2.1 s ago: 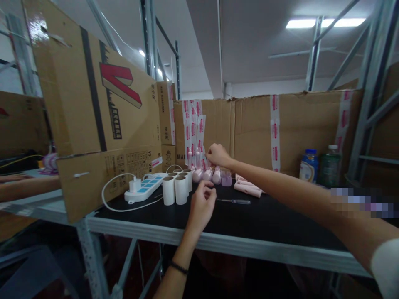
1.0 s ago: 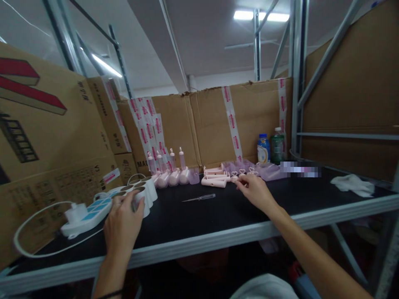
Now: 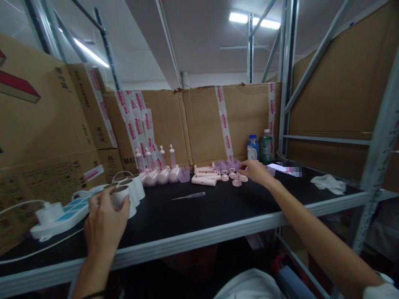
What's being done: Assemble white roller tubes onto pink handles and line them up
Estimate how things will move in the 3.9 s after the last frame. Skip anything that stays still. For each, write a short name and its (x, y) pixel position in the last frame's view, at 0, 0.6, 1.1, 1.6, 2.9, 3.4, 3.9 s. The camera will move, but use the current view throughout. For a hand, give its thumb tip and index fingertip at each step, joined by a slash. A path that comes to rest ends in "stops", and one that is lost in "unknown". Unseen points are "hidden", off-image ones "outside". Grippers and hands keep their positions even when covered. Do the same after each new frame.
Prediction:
round pink end cap: (237, 183) (237, 183) (237, 183) (236, 183) (164, 210) stops
round pink end cap: hidden hidden hidden hidden (235, 197) (224, 200) (181, 209)
left hand: (128, 195)/(116, 186) (128, 197)/(118, 188) (128, 197)/(119, 188) (128, 198)/(120, 190) stops
right hand: (240, 172)/(241, 172) (245, 170)/(245, 173) (251, 175)/(250, 170) (242, 182)/(238, 182) (230, 198)/(232, 195) (234, 211)/(230, 199) (254, 190)/(254, 186)

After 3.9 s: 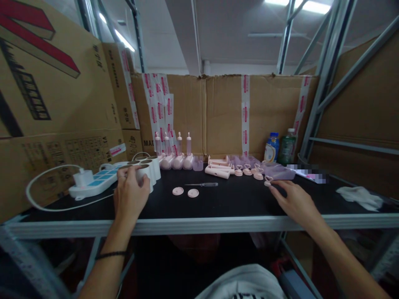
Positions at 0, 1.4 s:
pink heart-shaped loop plug: (268, 181) (200, 187)
right hand: (270, 187)/(269, 183) (262, 198)/(259, 196)

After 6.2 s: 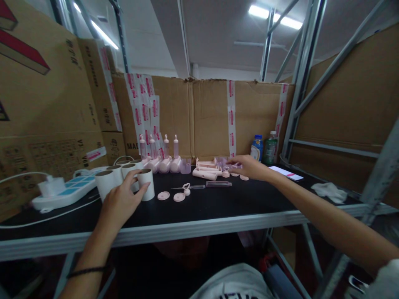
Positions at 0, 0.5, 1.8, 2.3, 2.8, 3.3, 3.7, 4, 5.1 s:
round pink end cap: (163, 195) (163, 195) (163, 195) (163, 195) (163, 195) (163, 195) (163, 195) (162, 200) (176, 157)
clear-handled screwdriver: (192, 188) (192, 188) (193, 180) (227, 183) (264, 188) (306, 192) stops
translucent purple roller cover: hidden (265, 176) (230, 187) stops
right hand: (231, 171)/(227, 166) (269, 175)/(267, 176) (192, 172)/(193, 166) unknown

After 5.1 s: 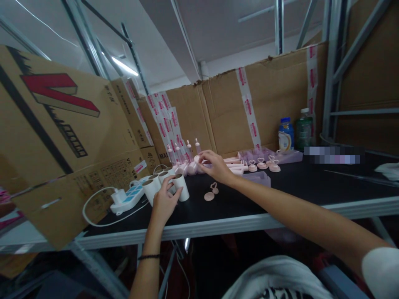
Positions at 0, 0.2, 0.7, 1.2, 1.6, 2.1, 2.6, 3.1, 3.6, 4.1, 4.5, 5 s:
white roller tube: (181, 188) (181, 188) (181, 187) (181, 187) (179, 182) (179, 180) (169, 184) (185, 183) (188, 183) (190, 185) (190, 185) (196, 187)
round pink end cap: (198, 159) (199, 157) (200, 150) (208, 150) (205, 155) (198, 159) (207, 156) (198, 167) (196, 172) (196, 174) (195, 176) (194, 170)
left hand: (183, 187)/(176, 177) (183, 187)/(176, 177) (183, 187)/(176, 177) (183, 187)/(176, 177) (182, 187)/(169, 171) (180, 187)/(170, 175) (167, 183)/(164, 175) (189, 186)/(182, 173) (193, 186)/(183, 174) (195, 189)/(185, 177) (195, 189)/(188, 177) (199, 184)/(192, 169)
right hand: (199, 165)/(199, 165) (200, 163)/(200, 156) (202, 151)/(205, 152) (209, 145)/(214, 151) (203, 158)/(207, 157) (198, 161)/(201, 162) (208, 151)/(210, 154) (196, 166)/(196, 166) (194, 169)/(194, 170) (195, 169)/(196, 170) (193, 170)/(194, 172) (194, 163)/(193, 165)

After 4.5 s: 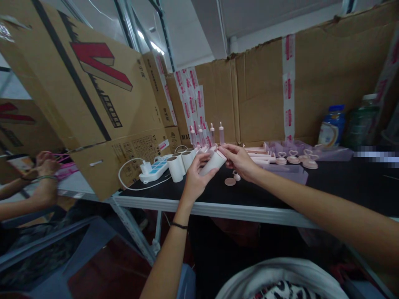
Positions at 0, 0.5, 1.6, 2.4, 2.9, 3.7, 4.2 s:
white roller tube: (213, 164) (220, 166) (203, 157) (198, 154) (194, 151) (200, 151) (200, 151)
round pink end cap: (230, 181) (230, 181) (230, 181) (222, 159) (223, 141) (219, 150) (219, 151)
left hand: (219, 169)/(211, 156) (224, 164)/(217, 148) (197, 155)/(198, 153) (191, 155)/(193, 154) (194, 154)/(178, 157) (200, 154)/(183, 155) (200, 154)/(183, 154)
right hand: (219, 149)/(218, 152) (221, 141)/(218, 145) (224, 176)/(215, 156) (225, 166)/(221, 158) (225, 149)/(224, 138) (219, 158)/(211, 142) (218, 160)/(210, 142)

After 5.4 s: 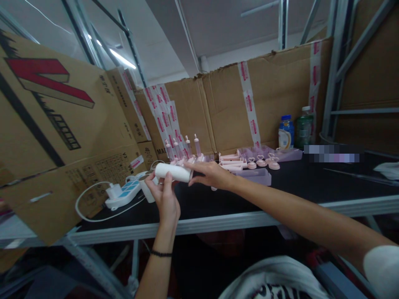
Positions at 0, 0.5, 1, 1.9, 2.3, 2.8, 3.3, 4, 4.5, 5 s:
white roller tube: (173, 173) (186, 180) stops
pink roller handle frame: (231, 168) (231, 168) (231, 168) (231, 168) (226, 167) (221, 164) (229, 135) (231, 141) (229, 141) (208, 183)
left hand: (172, 173)/(160, 172) (183, 174)/(181, 163) (189, 174)/(180, 163) (189, 173)/(182, 166) (190, 173)/(183, 166) (190, 173)/(182, 165) (190, 173)/(182, 165) (190, 174)/(182, 165) (190, 173)/(182, 165) (186, 173)/(179, 167)
right hand: (189, 186)/(180, 166) (186, 210)/(176, 157) (187, 209)/(176, 159) (232, 167)/(231, 163) (229, 174)/(228, 166) (226, 168)/(225, 165) (229, 132)/(225, 135) (221, 134)/(226, 138) (221, 125)/(226, 146) (195, 157)/(198, 176)

